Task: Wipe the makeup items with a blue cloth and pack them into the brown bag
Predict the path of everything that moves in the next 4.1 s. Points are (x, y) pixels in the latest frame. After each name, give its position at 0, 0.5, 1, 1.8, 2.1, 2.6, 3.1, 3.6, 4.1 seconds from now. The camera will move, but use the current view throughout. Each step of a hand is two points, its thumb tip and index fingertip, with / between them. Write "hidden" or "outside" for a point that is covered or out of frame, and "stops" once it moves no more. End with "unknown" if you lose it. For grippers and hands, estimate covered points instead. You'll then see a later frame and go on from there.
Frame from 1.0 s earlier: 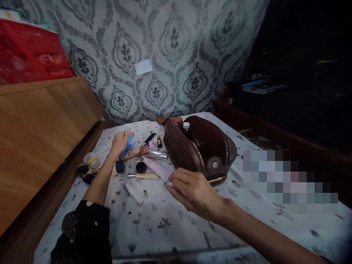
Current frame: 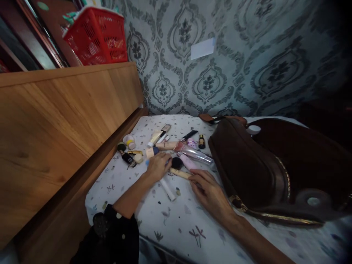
blue cloth: (155, 154) (160, 160) (122, 166) (129, 176) (143, 183) (169, 190) (153, 200) (153, 200) (176, 206)
black bottle with silver cap: (129, 159) (129, 159) (129, 164) (140, 165) (145, 169) (157, 177) (165, 184) (180, 180) (195, 175)
slim white cosmetic stick: (168, 188) (168, 188) (165, 185) (166, 172) stops
left hand: (171, 159)/(171, 161) (157, 149)/(158, 149) (120, 157)/(124, 155) (129, 159)/(123, 169) (146, 166)/(139, 177) (167, 194)/(174, 194) (150, 179)/(161, 174) (177, 190)/(176, 181) (169, 200)/(168, 198)
right hand: (192, 181)/(188, 182) (192, 182)/(188, 182) (176, 202)/(171, 201) (173, 181)/(169, 183) (171, 187)/(169, 190) (172, 182)/(164, 178) (168, 198)/(168, 182) (189, 176)/(186, 172) (192, 178)/(190, 167)

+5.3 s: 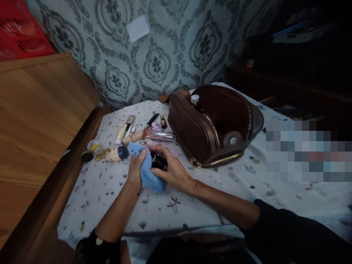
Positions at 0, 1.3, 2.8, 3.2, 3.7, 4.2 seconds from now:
blue cloth: (147, 170) (159, 144) (148, 160) (150, 159) (146, 158) (136, 153)
black bottle with silver cap: (158, 161) (156, 156) (151, 158) (156, 161) (154, 161) (156, 152)
left hand: (147, 148)/(152, 149) (155, 155)/(149, 149) (155, 161)/(152, 147) (161, 167)/(153, 153) (153, 166)/(153, 154) (137, 152)/(134, 152)
right hand: (149, 169)/(152, 153) (159, 149)/(156, 161) (156, 152)/(152, 150) (155, 153)/(157, 153) (156, 151)/(156, 148) (162, 143)/(162, 142)

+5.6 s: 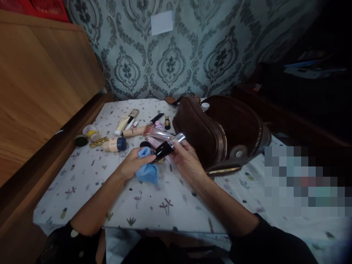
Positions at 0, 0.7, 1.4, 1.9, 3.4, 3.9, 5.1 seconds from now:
blue cloth: (147, 169) (149, 166) (158, 150) (156, 168) (163, 146) (214, 111) (214, 136)
black bottle with silver cap: (165, 149) (164, 147) (163, 152) (168, 147) (188, 139) (296, 83) hidden
left hand: (157, 156)/(153, 157) (157, 155)/(152, 155) (158, 147)/(160, 140) (159, 157)/(158, 152) (171, 120)/(170, 128) (222, 101)/(214, 103) (216, 135)/(224, 129)
right hand: (175, 139)/(172, 139) (171, 142)/(168, 137) (165, 148)/(163, 140) (177, 139)/(175, 137) (258, 156)/(225, 126) outside/(317, 72) (210, 113)/(213, 101)

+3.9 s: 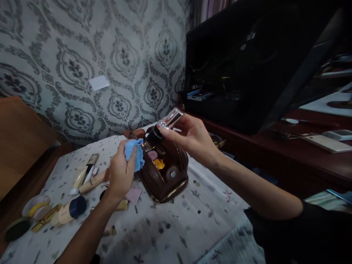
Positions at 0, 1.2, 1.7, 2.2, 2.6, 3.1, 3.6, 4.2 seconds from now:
blue cloth: (135, 154) (141, 173) (135, 160) (157, 134) (156, 134) (155, 133) stops
black bottle with silver cap: (158, 133) hidden hidden (154, 141) stops
left hand: (135, 147)/(135, 146) (143, 172)/(146, 165) (137, 156)/(140, 151) (152, 136)/(154, 134) (149, 136)/(152, 133) (150, 135)/(151, 133) stops
right hand: (159, 130)/(162, 128) (151, 143)/(150, 133) (153, 145)/(151, 136) (159, 160)/(157, 152) (163, 161)/(158, 159) (161, 157)/(157, 146) (155, 159)/(157, 154) (159, 156)/(158, 148)

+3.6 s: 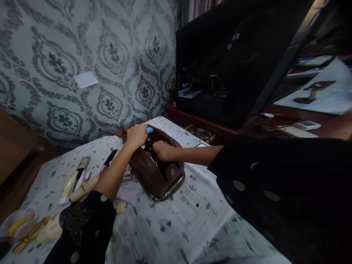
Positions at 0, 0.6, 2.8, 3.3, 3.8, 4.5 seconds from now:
blue cloth: (150, 130) (150, 129) hidden (146, 132) (113, 181) (113, 206)
left hand: (145, 132)/(146, 132) (147, 132)/(147, 131) (147, 161)/(151, 161) (148, 132)/(147, 133) (118, 172)/(116, 174) (114, 206)/(116, 202)
right hand: (152, 157)/(153, 153) (156, 154)/(154, 147) (157, 153)/(154, 150) (171, 166)/(165, 171) (153, 181)/(146, 164) (126, 215)/(114, 213)

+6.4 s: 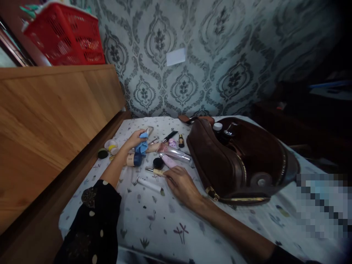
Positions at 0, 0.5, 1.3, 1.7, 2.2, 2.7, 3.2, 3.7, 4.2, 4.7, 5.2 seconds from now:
blue cloth: (142, 144) (152, 150) (175, 174) (161, 161) (157, 157) (179, 166) (158, 159) (178, 164) (157, 163) (171, 164) (166, 164)
small white tube with black cap: hidden (158, 145) (182, 171) (173, 165) (172, 160) (172, 160) (172, 161) (172, 159) (173, 158) (179, 162) (176, 162)
left hand: (148, 139)/(148, 136) (158, 139)/(154, 142) (177, 170)/(179, 165) (164, 154)/(161, 157) (160, 147)/(157, 150) (176, 163)/(178, 160) (159, 147)/(159, 153) (175, 161)/(175, 162) (161, 148)/(161, 150) (173, 163)/(175, 157) (163, 160)/(168, 159)
right hand: (167, 177)/(162, 178) (174, 168)/(171, 165) (175, 170)/(174, 170) (176, 171)/(177, 173) (181, 164)/(182, 165) (177, 167)/(181, 166) (179, 165)/(181, 165) (177, 167)/(181, 167) (180, 165)/(183, 163) (180, 164)/(183, 162) (180, 163)/(183, 166)

